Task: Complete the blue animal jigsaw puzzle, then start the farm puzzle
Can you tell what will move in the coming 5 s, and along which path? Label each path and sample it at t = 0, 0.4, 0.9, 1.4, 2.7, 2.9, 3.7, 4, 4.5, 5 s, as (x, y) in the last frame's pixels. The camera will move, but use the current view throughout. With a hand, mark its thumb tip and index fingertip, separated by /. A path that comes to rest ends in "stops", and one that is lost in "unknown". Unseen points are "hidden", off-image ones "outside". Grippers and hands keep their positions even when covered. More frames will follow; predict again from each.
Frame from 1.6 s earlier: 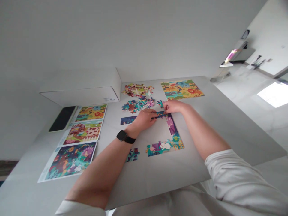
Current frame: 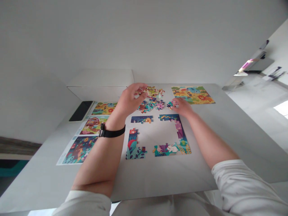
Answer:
dark purple puzzle piece: hidden hidden hidden hidden (164, 101) (163, 101) (156, 106) (155, 107) (155, 108) (152, 104)
left hand: (147, 93)/(147, 87) (146, 93)/(147, 87) (146, 94)/(147, 86) (147, 104)/(151, 100) (146, 112)/(147, 109) (145, 112)/(147, 108) (152, 105)/(152, 105) (151, 108)/(150, 109) (151, 109)/(150, 109) (150, 106)/(147, 107)
right hand: (172, 107)/(171, 102) (168, 104)/(167, 101) (163, 108)/(164, 105) (163, 108)/(161, 104) (165, 104)/(163, 99) (166, 104)/(161, 99) (160, 109)/(153, 102) (158, 110)/(155, 100) (155, 107)/(159, 108) (157, 111)/(155, 103)

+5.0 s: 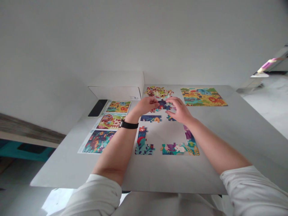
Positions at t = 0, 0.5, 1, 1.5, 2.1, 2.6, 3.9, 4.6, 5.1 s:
dark purple puzzle piece: (162, 104) (163, 104) (162, 105) (144, 119) (142, 126) (143, 125) (143, 125) (143, 124) (143, 122)
left hand: (159, 105)/(157, 106) (159, 109)/(161, 103) (159, 110)/(160, 105) (143, 122)/(144, 118) (138, 122)/(138, 119) (140, 124)/(140, 121) (142, 126)/(142, 122) (141, 143)/(145, 123) (141, 144)/(145, 122)
right hand: (166, 111)/(165, 103) (168, 109)/(166, 104) (167, 111)/(164, 108) (150, 122)/(147, 120) (147, 127)/(145, 125) (147, 127)/(145, 125) (147, 127)/(145, 127) (147, 126)/(145, 127) (146, 127)/(142, 124)

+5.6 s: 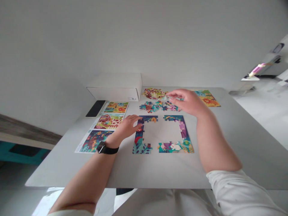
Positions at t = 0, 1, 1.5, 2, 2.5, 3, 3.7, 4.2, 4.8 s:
left hand: (141, 124)/(143, 119) (140, 108)/(141, 103) (145, 110)/(145, 105) (142, 106)/(143, 106) (140, 106)/(141, 105) (155, 111)/(152, 107) (159, 107)/(159, 100) (157, 109)/(158, 103) (158, 109)/(159, 103)
right hand: (169, 100)/(167, 97) (176, 105)/(174, 104) (175, 105)/(173, 103) (171, 107)/(170, 106) (167, 113)/(164, 112) (168, 112)/(165, 112) (168, 109)/(167, 108) (168, 108)/(167, 107) (169, 109)/(168, 106)

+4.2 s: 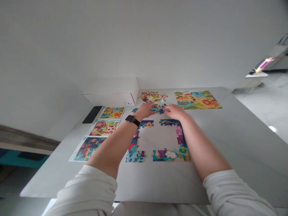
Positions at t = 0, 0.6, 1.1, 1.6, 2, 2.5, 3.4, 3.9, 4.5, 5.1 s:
left hand: (154, 112)/(155, 107) (155, 113)/(155, 106) (153, 114)/(155, 109) (148, 115)/(151, 108) (144, 115)/(147, 110) (146, 115)/(147, 109) (139, 114)/(139, 108) (141, 114)/(141, 104) (135, 116)/(135, 107) (133, 115)/(136, 109)

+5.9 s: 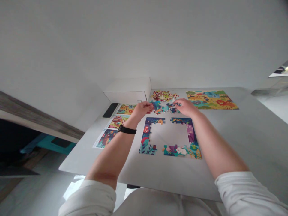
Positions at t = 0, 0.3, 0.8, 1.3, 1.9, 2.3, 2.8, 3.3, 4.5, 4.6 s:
teal-blue puzzle piece: hidden (164, 106) (162, 106) (163, 108) (164, 111) (164, 111) (167, 116) (165, 119) stops
left hand: (156, 106)/(152, 107) (161, 106)/(157, 108) (160, 108)/(157, 111) (162, 110)/(159, 114) (163, 111)/(158, 116) (162, 112)/(158, 117) (161, 115)/(160, 119) (160, 123)/(162, 119) (158, 121)/(162, 122) (158, 122)/(161, 122)
right hand: (176, 105)/(172, 104) (171, 103)/(169, 104) (164, 107)/(167, 109) (166, 110)/(170, 112) (171, 111)/(170, 110) (171, 114)/(164, 108) (171, 119)/(168, 117) (172, 122)/(168, 122) stops

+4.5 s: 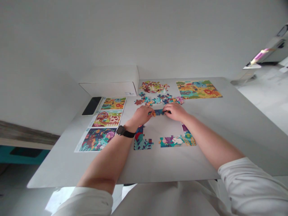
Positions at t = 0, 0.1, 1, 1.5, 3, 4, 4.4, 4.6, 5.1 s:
left hand: (150, 114)/(154, 115) (150, 114)/(154, 115) (156, 118)/(160, 115) (157, 119)/(161, 115) (143, 117)/(143, 113) (143, 149)/(145, 139) (143, 148)/(145, 138) (143, 148)/(145, 138) (142, 149)/(143, 133)
right hand: (165, 113)/(162, 113) (165, 113)/(162, 113) (170, 110)/(162, 111) (171, 110)/(162, 112) (176, 111)/(175, 110) (193, 142)/(187, 131) stops

